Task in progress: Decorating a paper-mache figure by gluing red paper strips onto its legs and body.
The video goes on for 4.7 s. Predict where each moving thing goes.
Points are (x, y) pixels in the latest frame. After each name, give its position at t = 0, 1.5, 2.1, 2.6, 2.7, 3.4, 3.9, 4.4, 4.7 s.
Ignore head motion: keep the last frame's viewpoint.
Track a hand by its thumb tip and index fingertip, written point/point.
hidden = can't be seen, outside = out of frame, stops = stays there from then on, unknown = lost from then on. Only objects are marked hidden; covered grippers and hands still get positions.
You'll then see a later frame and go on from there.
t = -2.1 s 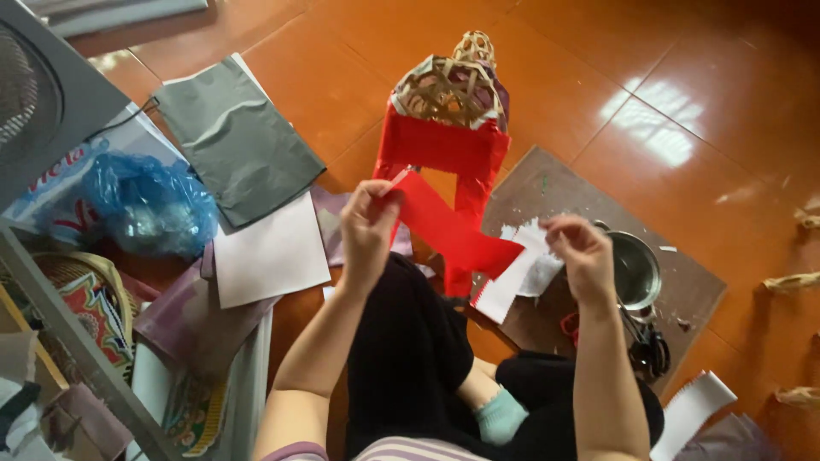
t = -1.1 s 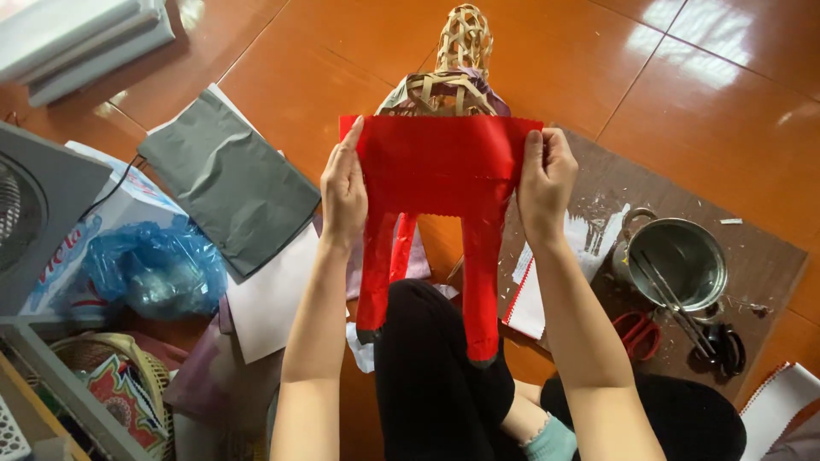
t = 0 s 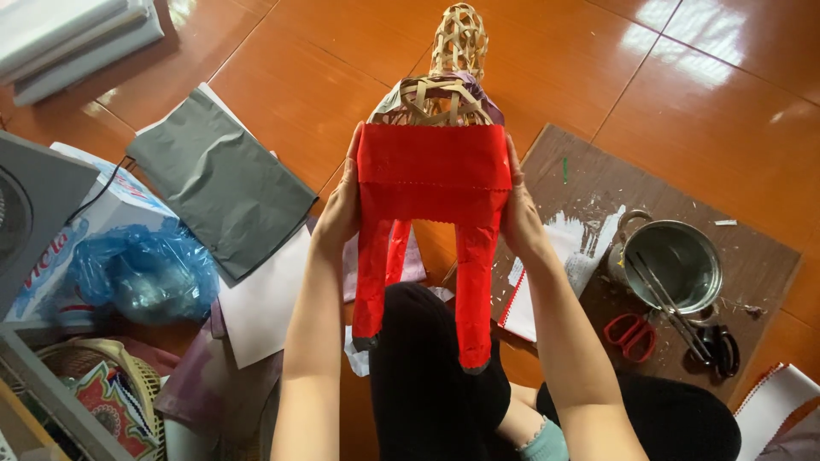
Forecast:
red paper strip with white back: (523, 307) (523, 307) (523, 307) (548, 272) (547, 271) stops
thin glue stick: (659, 301) (659, 301) (656, 301) (579, 276) (570, 273) (549, 253) (545, 249) (555, 301) (566, 347)
left hand: (351, 153)/(360, 125) (395, 383)/(403, 383) (527, 329)/(513, 294) (528, 319)/(517, 304) (529, 320)/(518, 304) (537, 326)/(540, 314) (530, 311)/(528, 303) (534, 305)/(531, 302) (529, 294)/(529, 295)
right hand: (518, 164)/(507, 132) (587, 301)/(586, 288) (664, 349)/(661, 331) (597, 316)/(591, 298) (589, 312)/(579, 290) (563, 302)/(556, 278) (561, 300)/(555, 273) (574, 351)/(572, 326) (585, 400)/(582, 376)

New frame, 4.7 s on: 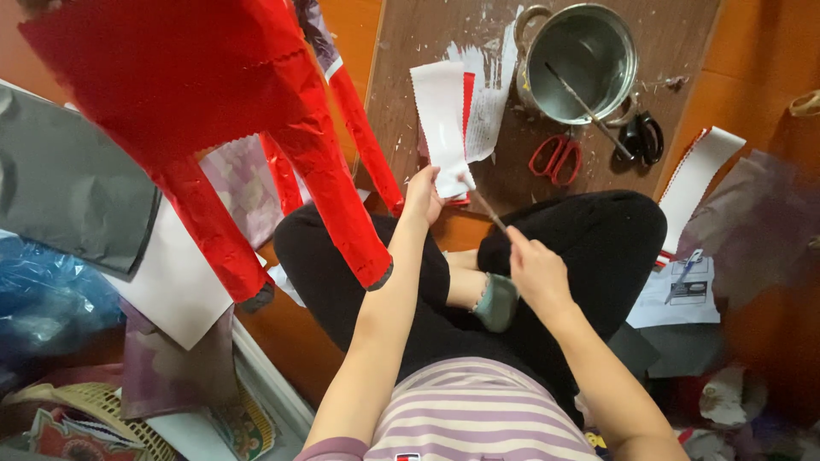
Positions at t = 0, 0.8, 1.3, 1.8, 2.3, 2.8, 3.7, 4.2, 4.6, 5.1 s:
paper-mache animal figure on bamboo frame: (192, 74) (192, 74) (192, 74) (192, 74) (192, 74) (192, 74) (192, 74) (177, 67) (170, 78) (210, 53)
red paper strip with white back: (160, 38) (160, 38) (160, 38) (160, 38) (160, 38) (160, 38) (160, 38) (187, 79) (180, 93) (216, 71)
red paper strip with white back: (442, 128) (443, 134) (437, 138) (445, 143) (435, 170) (496, 257) outside outside outside outside
thin glue stick: (487, 206) (469, 155) (469, 116) (575, 94) (571, 108) stops
left hand: (443, 161)/(446, 160) (442, 171)/(447, 172) (433, 178)/(432, 181) (442, 176)/(447, 176) (459, 242)/(447, 193) (370, 390)/(371, 389) outside (48, 59)/(29, 12) (48, 75)/(48, 35) (83, 65)/(113, 41)
right hand: (515, 250)/(509, 228) (497, 204)/(487, 180) (484, 168)/(478, 137) (573, 155)/(572, 130) (482, 252)/(476, 252) (591, 236)/(566, 218) outside outside outside outside/(270, 1)

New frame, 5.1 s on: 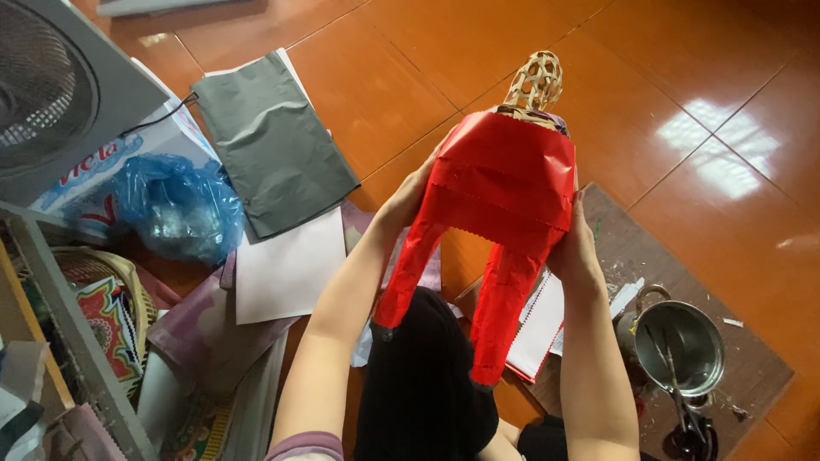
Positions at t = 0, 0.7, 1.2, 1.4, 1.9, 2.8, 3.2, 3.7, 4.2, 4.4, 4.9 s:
paper-mache animal figure on bamboo frame: (502, 183) (502, 182) (504, 189) (460, 191) (459, 179) (460, 202) (476, 170) stops
red paper strip with white back: (538, 327) (538, 327) (538, 327) (538, 327) (538, 327) (538, 327) (538, 327) (575, 316) (571, 316) (566, 313) (552, 309)
thin glue stick: (669, 369) (669, 369) (669, 369) (669, 369) (669, 369) (669, 369) (669, 369) (668, 355) (642, 363) (594, 335) (558, 331)
left hand: (443, 146)/(452, 143) (417, 191)/(424, 176) (431, 265)/(421, 199) (455, 233)/(445, 203) (472, 232)/(468, 212) (450, 286)/(447, 282) (534, 353)/(513, 330) (520, 344)/(513, 322) (526, 341)/(523, 326) (528, 339)/(525, 329) (519, 341)/(514, 330)
right hand: (578, 189)/(549, 184) (568, 243)/(534, 234) (494, 327)/(537, 245) (474, 278)/(484, 258) (460, 271)/(466, 242) (500, 338)/(507, 327) (608, 368)/(611, 357) (673, 395)/(675, 393) (642, 421)/(635, 400) (601, 391)/(598, 373) (561, 398)/(561, 364)

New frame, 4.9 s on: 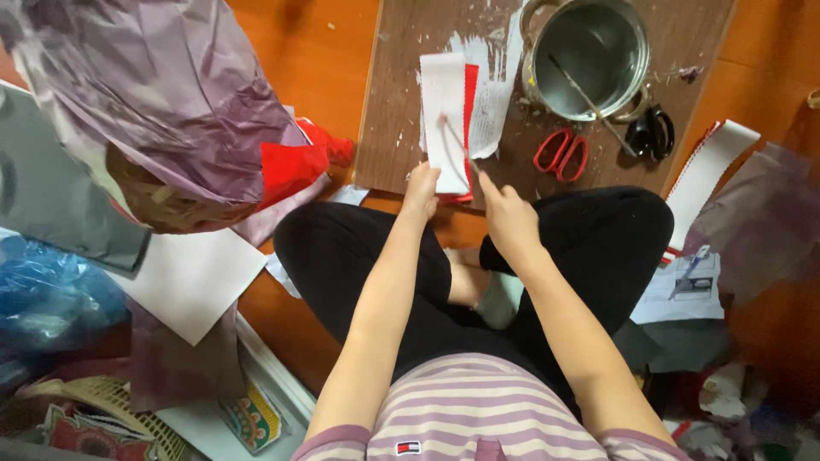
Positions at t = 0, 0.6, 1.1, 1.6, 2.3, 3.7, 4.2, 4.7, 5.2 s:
red paper strip with white back: (445, 123) (445, 116) (438, 125) (438, 127) (441, 133) (208, 236) (229, 219) (230, 213) (207, 227)
thin glue stick: (461, 145) (495, 207) (438, 96) (440, 114) (571, 91) (554, 131) stops
left hand: (447, 166)/(440, 155) (438, 154)/(436, 152) (435, 169)/(437, 159) (429, 167)/(430, 163) (431, 169)/(434, 164) (83, 238)/(74, 224) (97, 180)/(122, 179) (104, 160)/(115, 123) (16, 178)/(66, 124)
right hand: (501, 204)/(483, 175) (522, 258)/(515, 231) (465, 151)/(450, 123) (467, 168)/(458, 140) (571, 150)/(573, 125) (296, 166)/(294, 166) (281, 154)/(292, 150) (266, 152)/(263, 79) (269, 120)/(268, 80)

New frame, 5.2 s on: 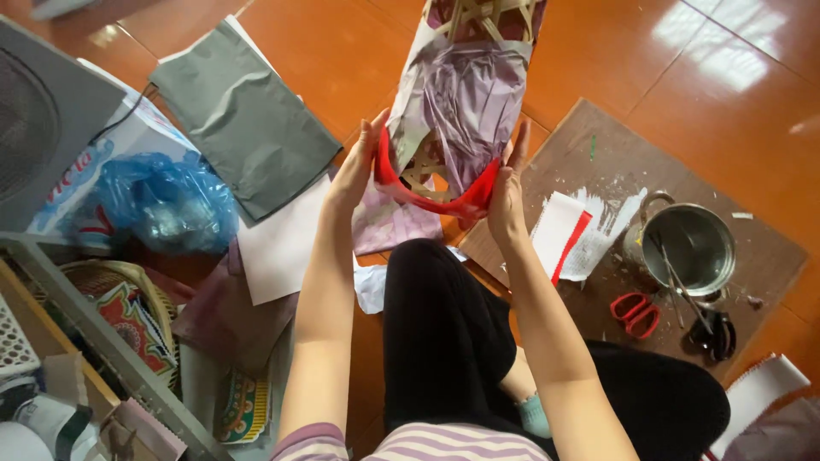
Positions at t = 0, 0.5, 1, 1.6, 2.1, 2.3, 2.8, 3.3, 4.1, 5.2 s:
thin glue stick: (669, 275) (669, 275) (669, 275) (669, 275) (681, 263) (694, 268) (622, 262) (579, 282) (573, 284) (584, 234)
left hand: (372, 120)/(394, 110) (393, 118)/(405, 106) (334, 134)/(315, 116) (514, 299)/(522, 276) (539, 304)/(534, 275) (540, 302)/(535, 274) (543, 297)/(539, 274) (523, 284)/(541, 275) (519, 297)/(538, 276) (535, 315)/(530, 279)
right hand: (509, 167)/(510, 148) (503, 148)/(532, 115) (546, 167)/(553, 145) (558, 254)/(554, 244) (680, 304)/(682, 297) (692, 304)/(692, 303) (627, 302)/(624, 282) (586, 333)/(584, 308) (572, 329)/(574, 308) (584, 275)/(581, 254)

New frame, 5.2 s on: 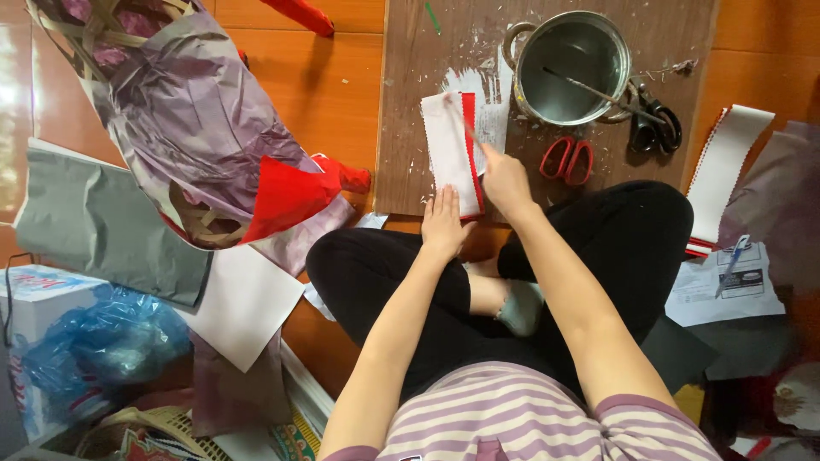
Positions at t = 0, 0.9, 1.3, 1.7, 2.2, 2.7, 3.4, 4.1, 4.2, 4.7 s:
red paper strip with white back: (450, 151) (447, 148) (442, 146) (445, 150) (435, 165) (398, 235) (249, 223) (263, 212) (264, 213) (259, 218)
thin glue stick: (463, 123) (530, 116) (571, 125) stops
left hand: (476, 223)/(454, 192) (458, 205)/(454, 183) (461, 205)/(441, 165) (461, 207)/(447, 172) (439, 201)/(439, 202) (357, 277)/(355, 277) (105, 269)/(145, 262) (111, 217)/(147, 215) (121, 212)/(154, 208) (129, 211)/(168, 187)
right hand: (490, 161)/(478, 142) (539, 141)/(533, 128) (547, 156)/(522, 151) (464, 182)/(466, 185) (451, 204)/(444, 198) (406, 260)/(398, 239) (303, 196)/(313, 211) (286, 177)/(306, 191) (285, 175)/(306, 188) (264, 183)/(267, 135)

